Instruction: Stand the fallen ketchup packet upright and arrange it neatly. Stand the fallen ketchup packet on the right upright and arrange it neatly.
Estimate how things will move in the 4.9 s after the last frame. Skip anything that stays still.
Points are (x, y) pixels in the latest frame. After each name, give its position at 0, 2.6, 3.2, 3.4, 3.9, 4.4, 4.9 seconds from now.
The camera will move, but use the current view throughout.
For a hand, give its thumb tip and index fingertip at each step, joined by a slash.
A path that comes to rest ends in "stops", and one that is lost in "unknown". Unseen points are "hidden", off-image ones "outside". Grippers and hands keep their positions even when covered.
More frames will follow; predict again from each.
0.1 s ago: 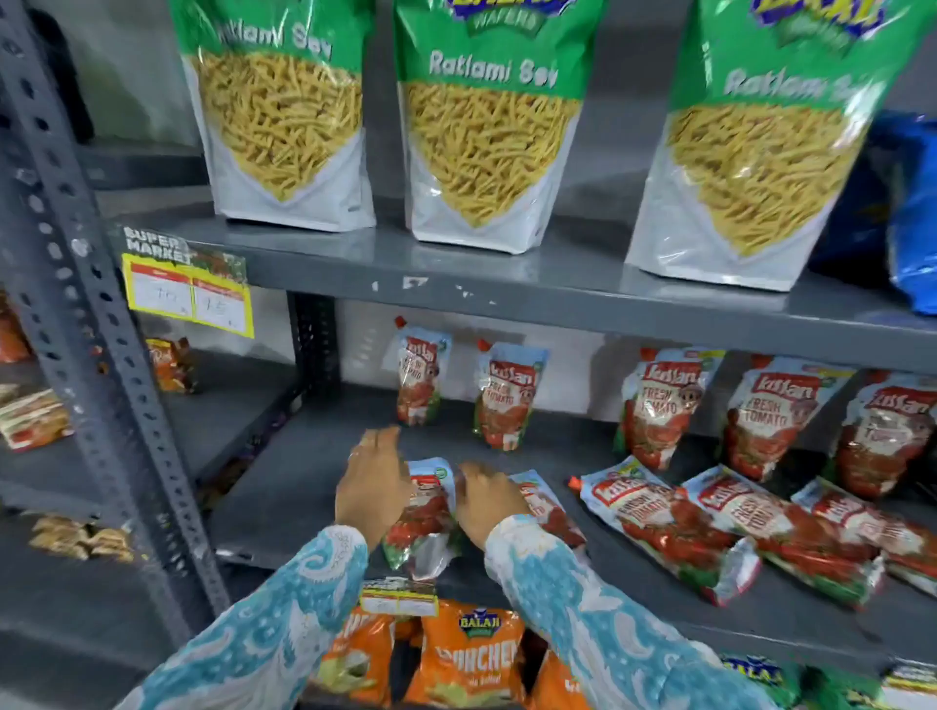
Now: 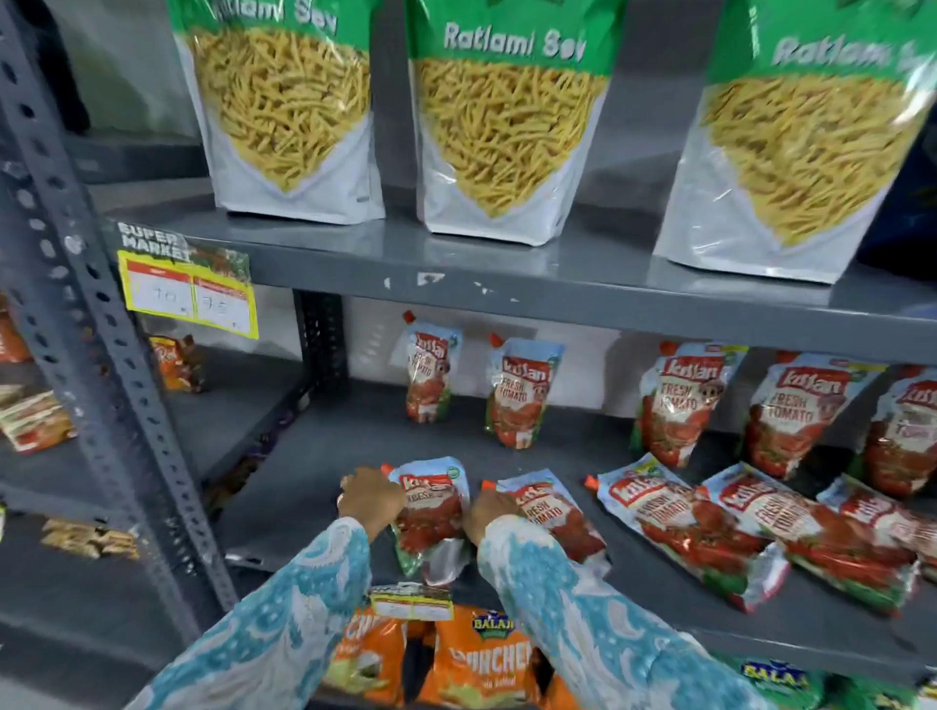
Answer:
small Kissan ketchup pouch: (430, 515) (402, 458) stops
large Kissan ketchup pouch: (685, 530) (694, 462) (687, 473) stops
large Kissan ketchup pouch: (808, 533) (808, 533) (778, 521) (774, 522) (803, 483) (819, 474) (819, 474)
large Kissan ketchup pouch: (883, 524) (883, 524) (883, 524) (883, 524) (883, 524) (857, 534) (874, 492)
left hand: (395, 487)/(396, 485) (636, 448)/(624, 454) (765, 534)/(748, 537) (767, 520)/(745, 520) (766, 493)/(740, 508) (894, 529)/(893, 536) (901, 493)/(889, 481)
right hand: (471, 494)/(481, 486) (737, 476)/(730, 472) (830, 518)/(833, 506) (841, 517)/(839, 517) (840, 519)/(821, 509) outside outside

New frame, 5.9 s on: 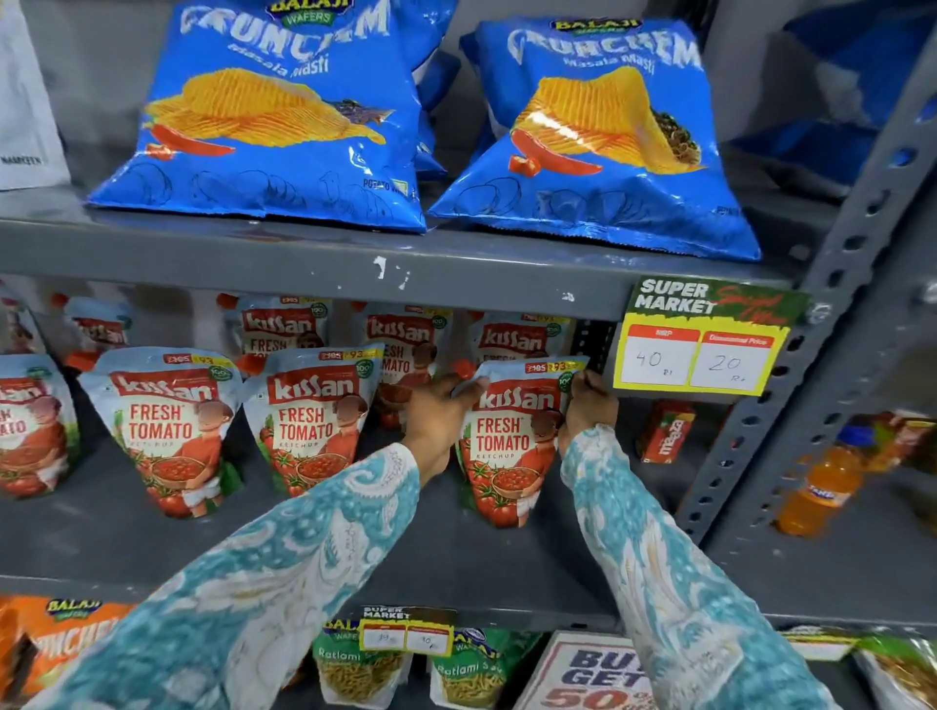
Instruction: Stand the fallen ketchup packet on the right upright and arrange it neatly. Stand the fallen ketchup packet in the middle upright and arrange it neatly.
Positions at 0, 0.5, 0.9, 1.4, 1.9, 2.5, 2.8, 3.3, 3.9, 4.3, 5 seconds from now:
large Kissan ketchup pouch: (168, 429) (168, 429) (168, 429) (168, 429) (168, 429) (168, 429) (185, 424) (220, 424) stops
large Kissan ketchup pouch: (310, 417) (310, 417) (310, 417) (325, 424) (381, 433) (398, 445) stops
large Kissan ketchup pouch: (512, 439) (527, 444) (533, 444) (533, 444) (533, 444) (533, 444) (533, 444) (533, 444) (533, 444) hidden hidden
left hand: (488, 381)/(487, 382) (507, 391)/(509, 396) (319, 403)/(286, 430) (283, 373)/(285, 379) (339, 382)/(346, 401) (159, 404)/(121, 428) (139, 369)/(153, 378) (181, 372)/(195, 385) outside outside/(5, 391) outside
right hand: (579, 380)/(572, 375) (601, 392)/(597, 390) (407, 434)/(402, 434) (375, 398)/(368, 399) (432, 395)/(422, 391) (259, 411)/(283, 384) (241, 385)/(227, 378) (275, 382)/(253, 371) (57, 418)/(65, 436) (57, 371)/(69, 377) outside

